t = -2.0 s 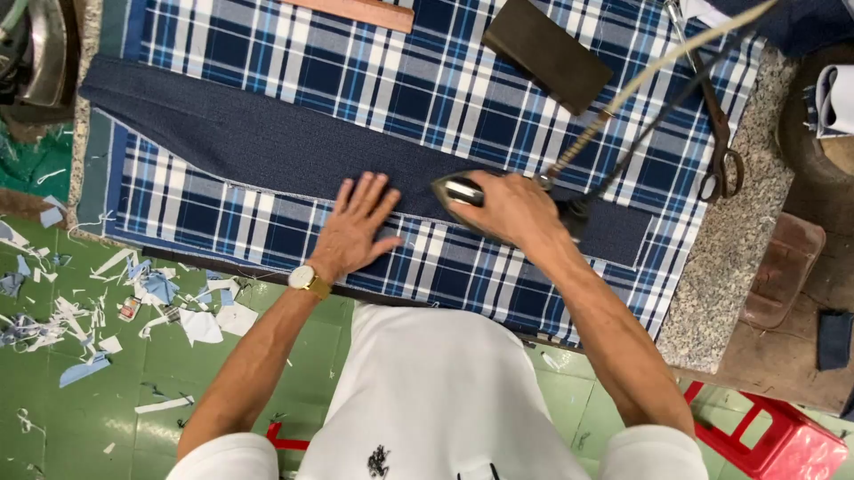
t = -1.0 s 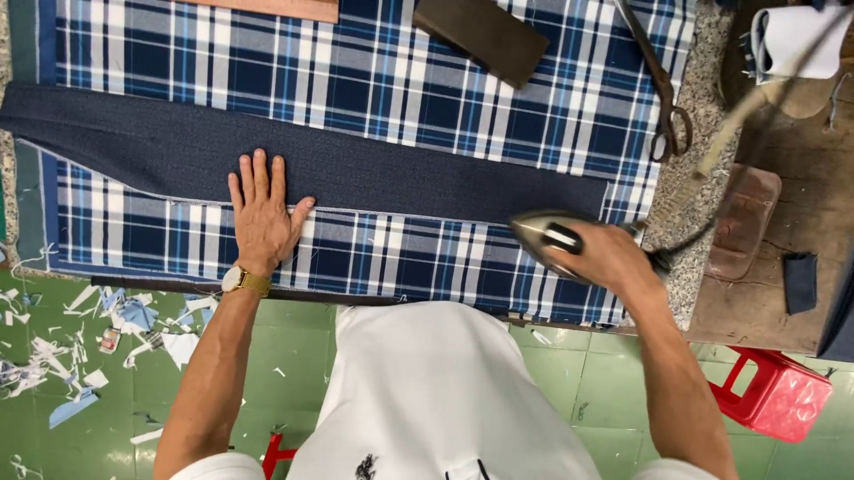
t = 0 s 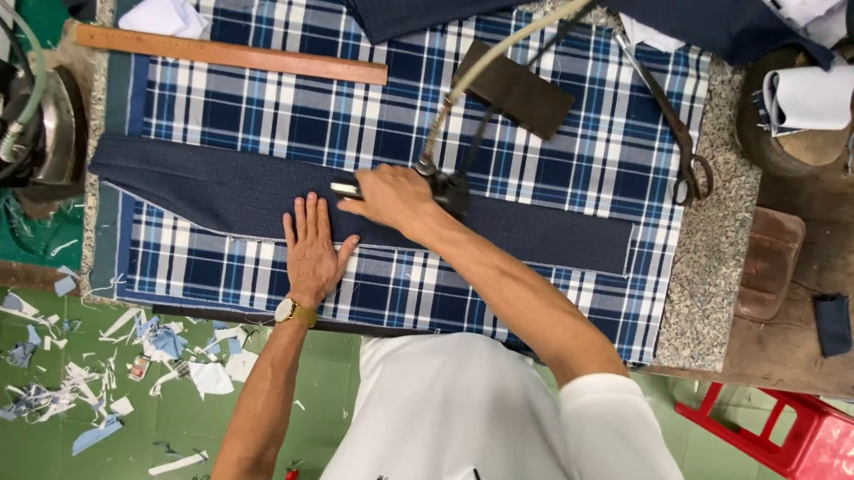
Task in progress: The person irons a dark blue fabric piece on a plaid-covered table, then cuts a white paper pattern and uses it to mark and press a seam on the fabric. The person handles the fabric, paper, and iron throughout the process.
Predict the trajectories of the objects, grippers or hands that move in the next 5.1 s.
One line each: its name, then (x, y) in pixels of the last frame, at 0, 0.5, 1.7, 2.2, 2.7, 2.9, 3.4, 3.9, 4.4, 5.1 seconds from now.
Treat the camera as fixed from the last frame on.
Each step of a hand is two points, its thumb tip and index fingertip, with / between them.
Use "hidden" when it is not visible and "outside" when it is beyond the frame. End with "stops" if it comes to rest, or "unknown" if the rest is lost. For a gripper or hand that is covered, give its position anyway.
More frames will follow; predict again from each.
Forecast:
steam iron with black handle and hose: (398, 195) (504, 206) (616, 231) (401, 182) (381, 190) (445, 210) (633, 242) (664, 254) (709, 279) (623, 312)
dark brown pressing block: (515, 89) (515, 89) (455, 209) (248, 160) (235, 158) (241, 163) (444, 202) (530, 216) (588, 226) (600, 228)
left hand: (360, 237)/(324, 202) (399, 199)/(368, 158) (444, 237)/(466, 185) (242, 188)/(257, 136) (233, 187)/(244, 136) (240, 193)/(250, 138) (438, 234)/(450, 182) (519, 243)/(540, 196) (573, 252)/(597, 207) (382, 207)/(365, 179)
right hand: (341, 210)/(362, 187) (450, 212)/(466, 202) (577, 236)/(593, 226) (344, 212)/(366, 191) (325, 203)/(355, 198) (397, 227)/(421, 225) (592, 234)/(605, 235) (627, 241)/(637, 243) (682, 261)/(693, 271) (591, 299)/(611, 297)

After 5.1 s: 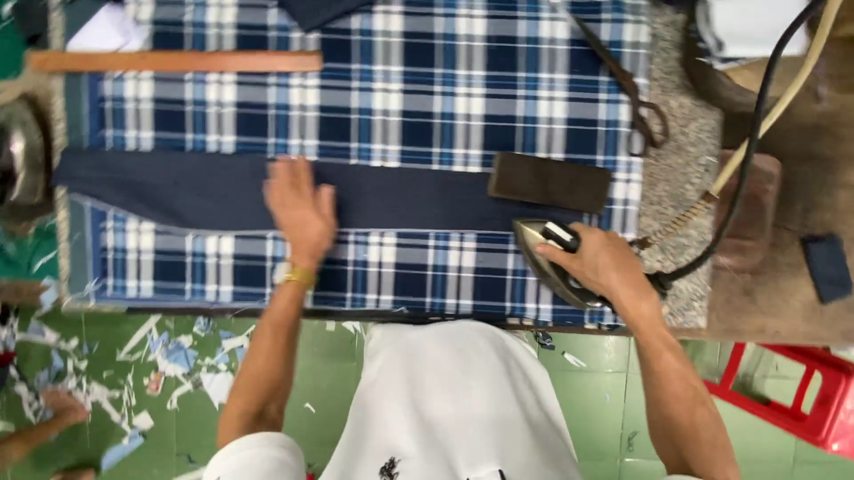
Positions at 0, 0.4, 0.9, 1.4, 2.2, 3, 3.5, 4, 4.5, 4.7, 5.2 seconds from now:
steam iron with black handle and hose: (574, 264) (348, 210) (349, 225) (588, 286) (776, 227) (782, 232) stops
dark brown pressing block: (550, 183) (550, 183) (550, 183) (550, 183) (533, 161) (429, 75) stops
long tapered dark blue fabric piece: (336, 196) (336, 196) (336, 196) (336, 196) (336, 196) (321, 197) (369, 231) (431, 250) (472, 272) (488, 274) (615, 355)
left hand: (328, 185)/(303, 157) (226, 211)/(208, 193) (225, 200)/(205, 188) (412, 211)/(396, 179) (529, 188)/(550, 142) (405, 276)/(412, 265) (336, 263)/(350, 246) (300, 220)/(304, 212) (350, 210)/(325, 171) (358, 204)/(352, 173) (595, 238)/(587, 231)
right hand: (533, 252)/(560, 250) (281, 230)/(321, 207) (295, 249)/(325, 239) (550, 271)/(573, 290) (776, 187)/(782, 224) (536, 202)/(544, 189) (609, 286)/(598, 283) (688, 386)/(675, 388) (699, 453)/(685, 443) (696, 463)/(678, 455) outside

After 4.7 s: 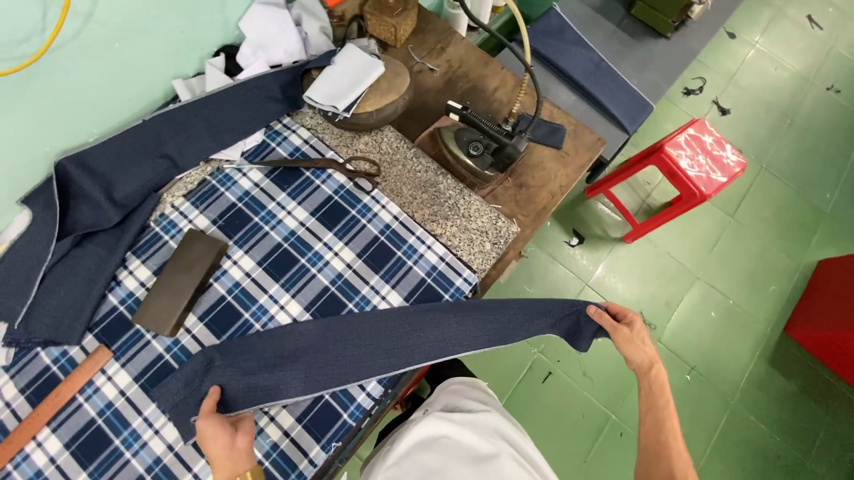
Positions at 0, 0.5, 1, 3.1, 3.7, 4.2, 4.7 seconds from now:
long tapered dark blue fabric piece: (380, 341) (504, 296) (619, 233) (581, 80) stops
long dark blue fabric piece with curved edge: (160, 144) (160, 144) (160, 144) (197, 160) outside (302, 211) (536, 81)
left hand: (231, 405)/(207, 389) (371, 259)/(369, 258) (592, 122)/(577, 125) (100, 222)/(116, 231) outside (327, 286)/(322, 248) outside
right hand: (590, 307)/(582, 314) (709, 346)/(708, 350) (759, 337)/(748, 344) unknown

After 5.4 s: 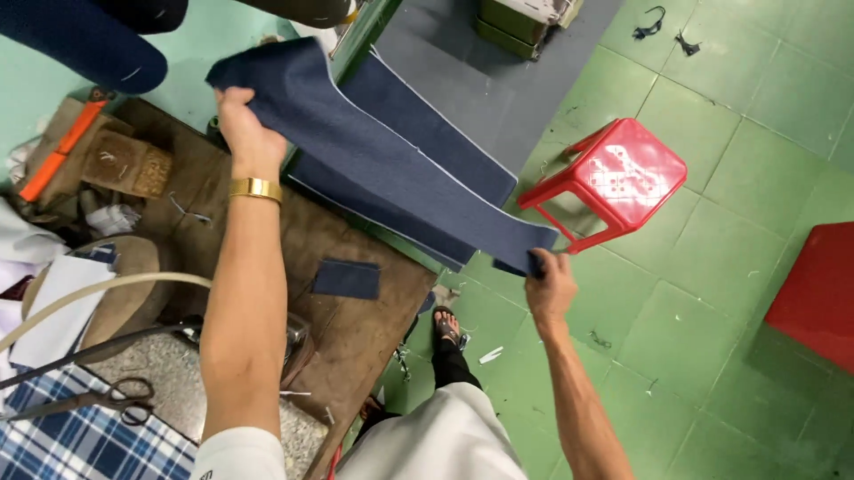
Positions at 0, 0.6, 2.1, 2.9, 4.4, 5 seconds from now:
long dark blue fabric piece with curved edge: (380, 167) (397, 200) hidden hidden hidden hidden
dark blue garment panel with white stitched edges: hidden hidden (75, 413) outside outside outside
left hand: (253, 89)/(241, 79) (438, 332)/(447, 332) outside outside outside outside
right hand: (534, 279)/(534, 253) (487, 186)/(519, 170) (101, 412)/(106, 407) outside outside outside

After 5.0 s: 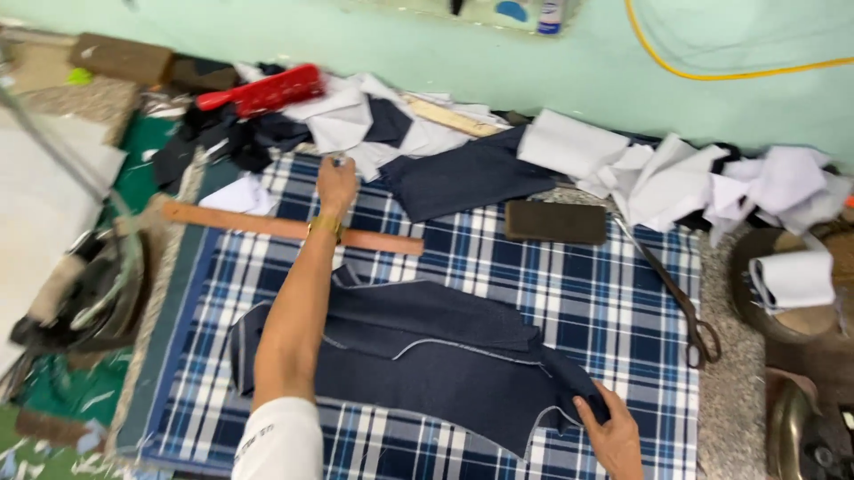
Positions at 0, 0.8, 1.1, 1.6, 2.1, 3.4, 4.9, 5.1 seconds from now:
dark blue garment panel with white stitched edges: (414, 387) (439, 388) (457, 392) (452, 389) (486, 389) (438, 370) (461, 401) (473, 371)
second dark blue garment panel with white stitched edges: (420, 313) (420, 313) (409, 321) (356, 259) (372, 299) (364, 182) stops
left hand: (350, 160)/(336, 158) (364, 377)/(358, 355) (355, 355)/(353, 347) (300, 201)/(286, 222) (421, 256)/(439, 232) (426, 401)/(419, 379) (410, 352)/(419, 346) (424, 310)/(431, 303)
right hand: (580, 400)/(594, 383) (606, 399)/(612, 391) (648, 393)/(643, 388) (646, 418)/(645, 419) (671, 415)/(674, 445) (620, 400)/(621, 391) (591, 388)/(590, 383) (603, 354)/(600, 344)

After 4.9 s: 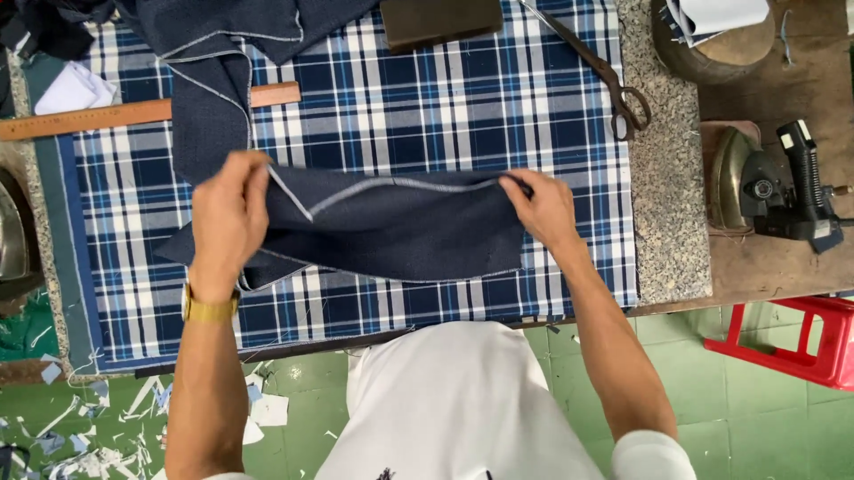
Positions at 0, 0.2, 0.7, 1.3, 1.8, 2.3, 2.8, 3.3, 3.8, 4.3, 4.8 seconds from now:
dark blue garment panel with white stitched edges: (367, 227) (370, 193) (370, 184) (368, 199) (359, 193) stops
left hand: (263, 171)/(271, 163) (255, 116)/(261, 107) (345, 249)/(354, 234) (359, 257)/(360, 243) (426, 227)/(424, 195) (434, 224)/(427, 190) (430, 223)/(423, 191) (430, 222)/(424, 191) (430, 219)/(424, 188) (427, 215)/(420, 187) (424, 215)/(417, 185)
right hand: (500, 178)/(502, 177) (499, 134)/(497, 126) (505, 239)/(499, 232) (482, 246)/(477, 231) (501, 201)/(514, 168) (520, 204)/(522, 179) (588, 50)/(604, 16) outside outside outside outside

